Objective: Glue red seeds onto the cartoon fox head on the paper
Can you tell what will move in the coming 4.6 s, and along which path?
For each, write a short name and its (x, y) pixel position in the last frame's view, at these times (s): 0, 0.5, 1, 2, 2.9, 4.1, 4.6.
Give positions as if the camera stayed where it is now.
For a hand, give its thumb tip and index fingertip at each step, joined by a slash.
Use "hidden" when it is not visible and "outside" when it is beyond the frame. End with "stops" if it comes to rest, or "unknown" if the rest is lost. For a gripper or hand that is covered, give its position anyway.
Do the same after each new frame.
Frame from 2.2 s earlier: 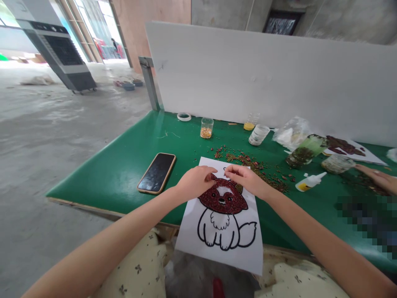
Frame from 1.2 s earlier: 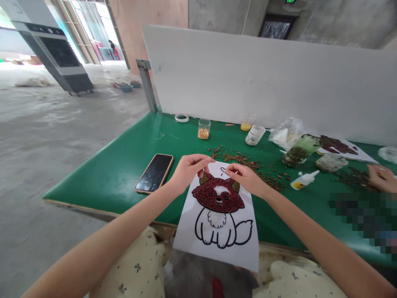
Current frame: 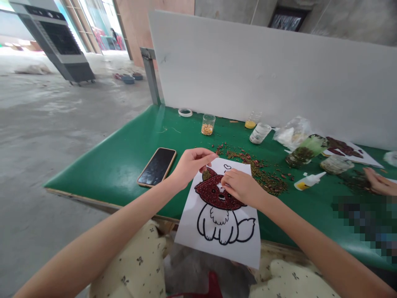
left hand: (218, 156)/(217, 160) (219, 157)/(218, 161) (218, 158)/(219, 161) (218, 159)/(219, 162) (236, 178)/(231, 185) (215, 170)/(207, 172) (204, 160)/(200, 167)
right hand: (225, 185)/(225, 188) (224, 187)/(224, 189) (222, 183)/(222, 186) (223, 181)/(224, 185) (237, 178)/(232, 178) (280, 170)/(274, 168) (279, 177)/(275, 176)

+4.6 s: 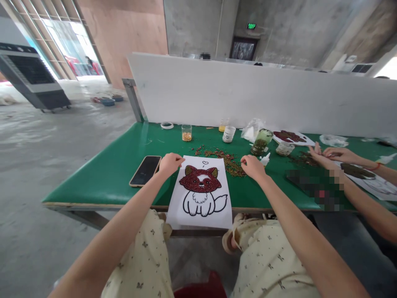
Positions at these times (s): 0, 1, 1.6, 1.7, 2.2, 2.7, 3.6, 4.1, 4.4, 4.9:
left hand: (184, 160)/(182, 166) (177, 156)/(177, 162) (183, 164)/(179, 165) (184, 162)/(178, 165) (182, 159)/(177, 164) (178, 156)/(176, 163) (177, 163)/(176, 166) (178, 160)/(181, 160) (199, 172)/(199, 153) (201, 169)/(203, 155)
right hand: (243, 164)/(241, 164) (238, 169)/(240, 168) (245, 164)/(240, 163) (246, 164)/(243, 163) (248, 168)/(253, 173) (243, 170)/(247, 172) (235, 154)/(236, 157) (226, 152)/(224, 156) (209, 158)/(207, 163) (201, 164)/(202, 169)

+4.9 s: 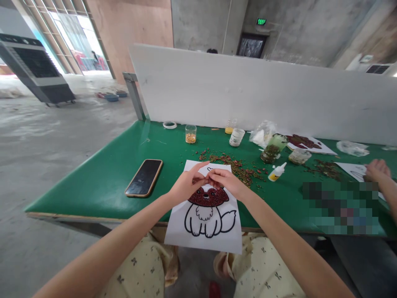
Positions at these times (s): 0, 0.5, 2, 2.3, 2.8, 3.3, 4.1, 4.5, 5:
left hand: (207, 181)/(210, 164) (190, 172)/(195, 158) (174, 168)/(178, 160) (177, 165)/(178, 162) (176, 167)/(179, 161) (188, 172)/(192, 166) (205, 187)/(213, 186) stops
right hand: (208, 175)/(208, 180) (228, 170)/(228, 172) (253, 166)/(250, 164) (255, 166)/(255, 172) (257, 173)/(270, 195) (255, 169)/(258, 174) (229, 206)/(230, 197) (234, 186)/(233, 186) (250, 181)/(246, 181)

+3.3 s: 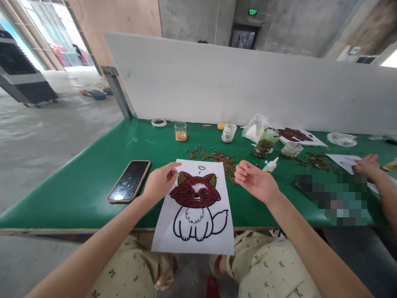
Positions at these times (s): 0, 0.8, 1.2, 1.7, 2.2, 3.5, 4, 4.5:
left hand: (176, 173)/(181, 166) (194, 189)/(203, 186) (194, 189)/(203, 188) (193, 187)/(200, 187) (205, 190)/(206, 190) (205, 204)/(207, 205) stops
right hand: (245, 167)/(249, 172) (218, 209)/(220, 198) (225, 185)/(224, 185) (242, 178)/(238, 179) (226, 185)/(223, 185) (207, 206)/(204, 208) (209, 206)/(206, 209) (211, 204)/(209, 208)

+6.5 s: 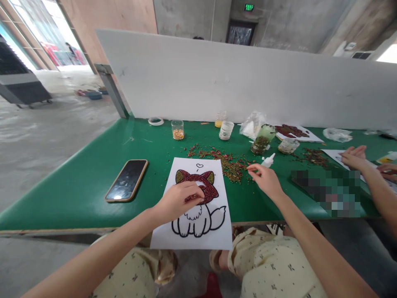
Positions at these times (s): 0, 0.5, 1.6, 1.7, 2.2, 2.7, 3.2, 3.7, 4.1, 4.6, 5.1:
small red seed: hidden hidden hidden hidden (239, 171) (195, 179) stops
left hand: (201, 197)/(203, 200) (200, 195)/(203, 199) (200, 195)/(203, 198) (199, 194)/(203, 197) (180, 172)/(183, 173) (177, 175)/(182, 178) stops
right hand: (251, 172)/(247, 170) (258, 168)/(253, 166) (258, 171)/(255, 168) (256, 173)/(255, 171) (240, 172)/(239, 174) (195, 181)/(195, 183) stops

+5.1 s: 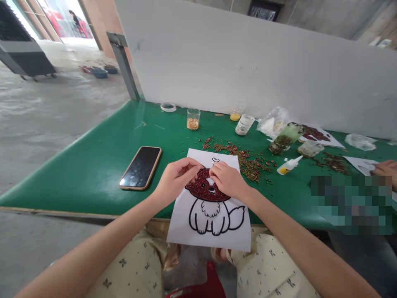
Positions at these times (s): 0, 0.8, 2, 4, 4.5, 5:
left hand: (200, 168)/(203, 171) (200, 168)/(203, 171) (208, 184)/(211, 185) unknown
right hand: (213, 176)/(212, 179) (223, 166)/(223, 168) (271, 155)/(264, 154) (235, 147)/(233, 148) (238, 147)/(235, 147) (244, 152)/(247, 155)

